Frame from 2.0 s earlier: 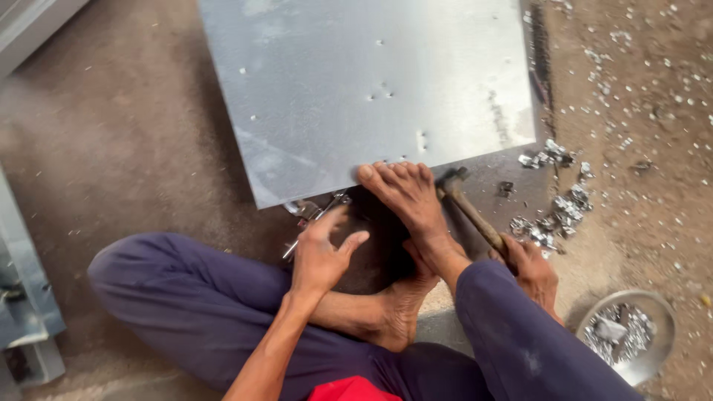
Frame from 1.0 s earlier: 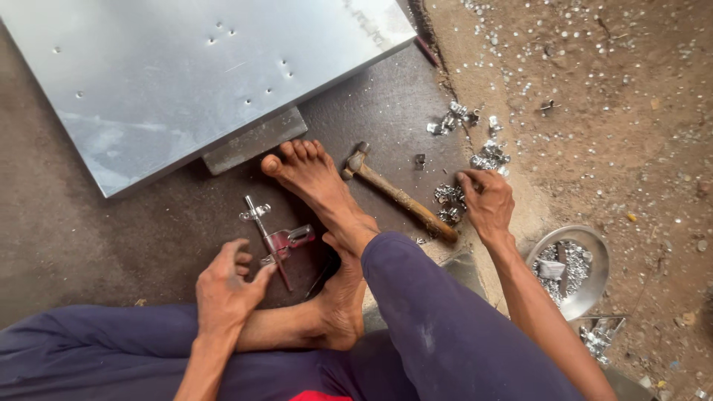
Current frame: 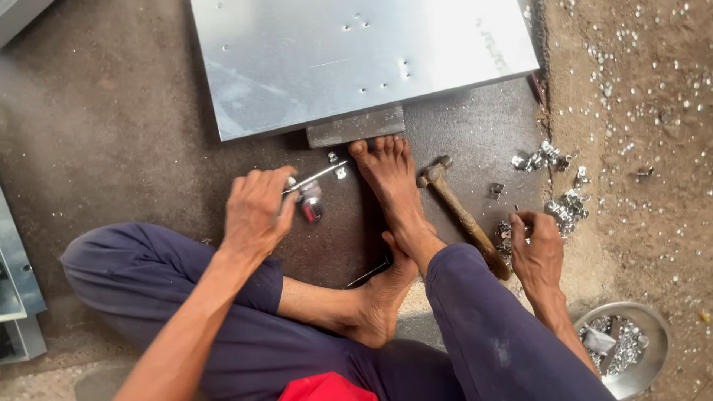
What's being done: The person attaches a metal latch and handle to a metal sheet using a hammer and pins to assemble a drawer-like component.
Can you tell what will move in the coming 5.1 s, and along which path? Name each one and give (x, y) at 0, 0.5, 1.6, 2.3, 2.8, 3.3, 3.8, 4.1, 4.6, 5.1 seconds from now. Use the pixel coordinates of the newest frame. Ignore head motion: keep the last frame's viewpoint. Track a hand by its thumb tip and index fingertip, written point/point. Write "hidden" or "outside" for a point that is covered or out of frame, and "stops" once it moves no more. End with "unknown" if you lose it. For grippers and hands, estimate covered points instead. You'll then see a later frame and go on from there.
galvanized sheet metal tray panel: (362, 53) (362, 53) (362, 53) (362, 53) (362, 53) (362, 53) (362, 53) outside (339, 48) (298, 25)
rectangular steel anvil block: (355, 126) (355, 126) (355, 126) (355, 126) (355, 126) (355, 126) (355, 126) (359, 125) (365, 122) (371, 120)
latch bolt rod with handle: (308, 187) (280, 193) (271, 187) stops
small shiny latch staple bracket: hidden hidden (354, 171) (363, 160) (368, 161) (379, 93) (377, 92) hidden hidden hidden
left hand: (282, 203)/(281, 180) (266, 202)/(258, 172) (343, 184)/(348, 170) (361, 180)/(361, 165) (356, 180)/(360, 164) (361, 92)/(362, 88) (289, 145)/(297, 146) (246, 170)/(265, 108) (360, 115)/(360, 116) (317, 79)/(332, 74)
right hand: (511, 219)/(516, 221) (478, 192)/(486, 193) (375, 176)/(373, 173) (390, 159)/(384, 150) (383, 158)/(380, 149) (402, 81)/(402, 75) (374, 151)/(379, 109) (448, 5)/(459, 20) (377, 84)/(377, 107) (358, 156)/(386, 77)

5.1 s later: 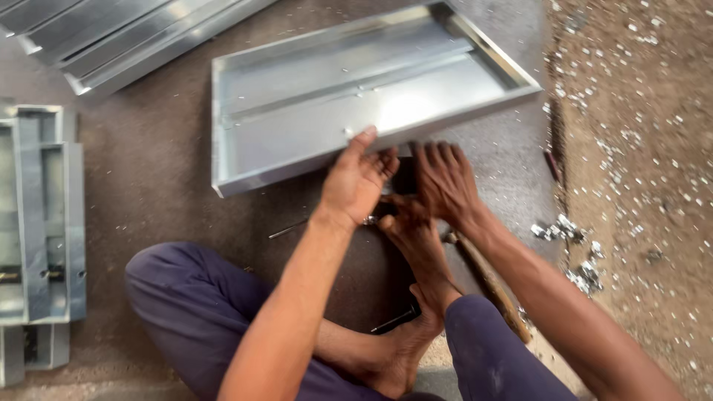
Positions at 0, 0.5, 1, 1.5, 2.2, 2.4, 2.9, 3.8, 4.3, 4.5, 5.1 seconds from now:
galvanized sheet metal tray panel: (362, 98) (363, 112) (363, 119) (351, 128) (360, 129) (362, 132) (355, 115) (401, 103) (399, 107) (397, 109) (391, 83)
wooden-handled hammer: (486, 283) (486, 283) (486, 283) (469, 260) (450, 194) (500, 182) (428, 208) (472, 174) (553, 250) (451, 198) (463, 247)
left hand: (370, 138)/(379, 136) (375, 185)/(380, 182) (375, 189)/(373, 182) (368, 183)/(361, 171) (377, 186)/(371, 176) (377, 189)/(367, 178) (375, 187)/(360, 181) (389, 166)/(379, 158) (388, 169)/(373, 152) (388, 171)/(377, 165) (383, 161)/(381, 181)
right hand: (389, 205)/(419, 144) (466, 164)/(473, 162) (450, 183)/(450, 179) (368, 212)/(366, 196) (369, 220)/(371, 203) (366, 220)/(370, 203) (410, 238)/(416, 221) (454, 203)/(452, 208) (373, 218)/(371, 202) (374, 220)/(371, 201) (461, 279)/(469, 269)

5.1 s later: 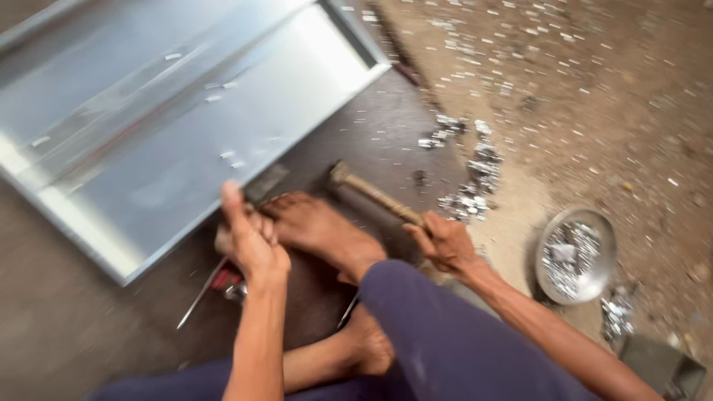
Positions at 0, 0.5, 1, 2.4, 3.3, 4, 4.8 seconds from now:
galvanized sheet metal tray panel: (178, 106) (207, 71) (207, 71) (207, 71) (207, 71) (234, 35) outside
wooden-handled hammer: (384, 200) (401, 231) stops
small metal guide bracket: (419, 178) hidden hidden (374, 195) (353, 197) (323, 147) (143, 7)
left hand: (232, 189)/(247, 207) (432, 187)/(436, 184) (412, 196)/(423, 172) (365, 205)/(356, 183) (340, 207)/(337, 172) (215, 99)/(210, 46) (121, 8)/outside
right hand: (393, 236)/(396, 221) (461, 207)/(465, 200) (476, 198)/(476, 201) (385, 193)/(380, 184) (362, 198)/(355, 188) (336, 151)/(329, 133) (151, 21)/(149, 7)

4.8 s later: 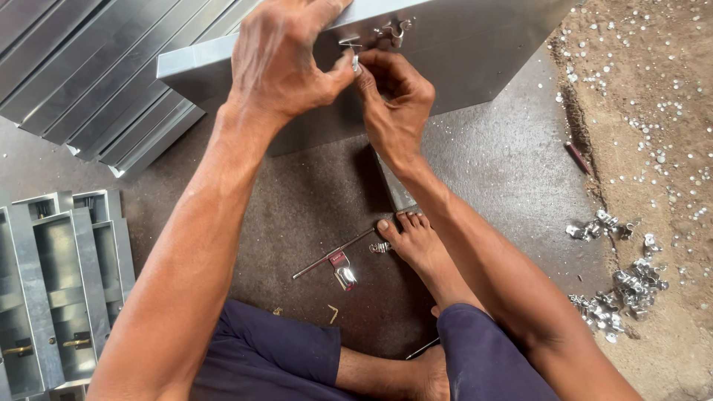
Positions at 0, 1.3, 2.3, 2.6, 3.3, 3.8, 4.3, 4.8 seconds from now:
galvanized sheet metal tray panel: (429, 58) (390, 129) (386, 145) (392, 151) (392, 150) (392, 143) (384, 109) (410, 134)
wooden-handled hammer: (486, 307) (486, 307) (477, 309) (436, 244) (548, 292) (487, 276) (472, 297) (472, 297)
rectangular steel anvil block: (397, 187) hidden hidden hidden hidden hidden (379, 192) hidden
left hand: (340, 55)/(341, 4) (370, 213)/(379, 202) (378, 237)/(368, 216) (380, 236)/(381, 221) (380, 238)/(375, 221) (382, 220)/(385, 212) (332, 154)/(339, 160) (362, 221)/(378, 225)
right hand: (356, 69)/(359, 58) (418, 195)/(416, 193) (420, 264)/(431, 260) (455, 290)/(461, 300) (470, 291)/(476, 285) (509, 314)/(522, 306) (386, 230)/(376, 187) (403, 212)/(404, 196)

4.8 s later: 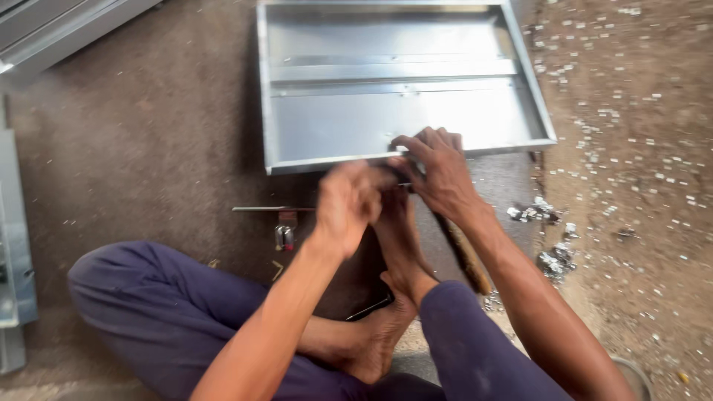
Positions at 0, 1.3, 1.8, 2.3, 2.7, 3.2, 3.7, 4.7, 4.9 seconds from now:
galvanized sheet metal tray panel: (401, 84) (378, 92) (377, 82) (325, 28) (389, 88) (385, 114) (401, 107) (382, 120) (383, 128)
wooden-handled hammer: (459, 245) (420, 187) (457, 236) (434, 201) hidden hidden hidden hidden hidden
latch bolt rod with handle: (286, 215) (286, 215) (286, 215) (286, 215) (286, 215) (286, 215) (251, 225) (266, 227) (270, 232)
small shiny latch staple bracket: hidden hidden hidden hidden (306, 72) (314, 108) (319, 81) (312, 97) (317, 111)
small metal guide bracket: hidden hidden hidden hidden (294, 43) (303, 79) (307, 54) (301, 71) (307, 84)
small chrome rod clamp: (323, 215) (323, 215) (323, 215) (323, 215) (323, 215) (322, 220) (321, 225) (340, 226) (329, 219)
left hand: (361, 164)/(374, 170) (293, 138)/(253, 157) (294, 139)/(255, 143) (362, 110)/(345, 84) (264, 123)/(273, 147) (331, 229)/(314, 202) (298, 230)/(307, 211) (337, 237)/(337, 223) (314, 234)/(317, 221)
right hand: (391, 162)/(393, 146) (359, 212)/(331, 188) (364, 218)/(345, 193) (430, 250)/(431, 238) (421, 225)/(412, 226) (436, 213)/(434, 219) (461, 187)/(457, 196) (430, 209)/(426, 216) (422, 223)/(419, 233)

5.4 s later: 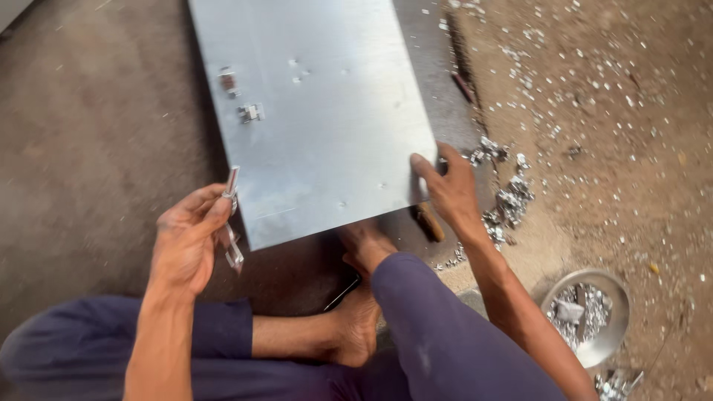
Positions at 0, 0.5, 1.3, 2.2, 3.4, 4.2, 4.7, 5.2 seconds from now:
galvanized sheet metal tray panel: (317, 106) (298, 107) stops
latch bolt rod with handle: (228, 212) (239, 204) (341, 137) (244, 85) (243, 85) (245, 81) stops
small metal guide bracket: (228, 81) (215, 92) (215, 92) hidden hidden hidden hidden hidden
small chrome rod clamp: (230, 195) (279, 174) (362, 140) (268, 80) (273, 79) (277, 82) (279, 76) (278, 75)
left hand: (225, 202)/(228, 190) (253, 204)/(243, 190) (356, 130)/(357, 129) (264, 83)/(261, 70) (269, 79)/(268, 66) stops
right hand: (414, 157)/(426, 149) (479, 206)/(477, 201) (470, 222)/(471, 216) (334, 51)/(332, 52) (273, 41)/(272, 35) (280, 76)/(276, 71) (276, 77)/(301, 45) (283, 78)/(283, 61)

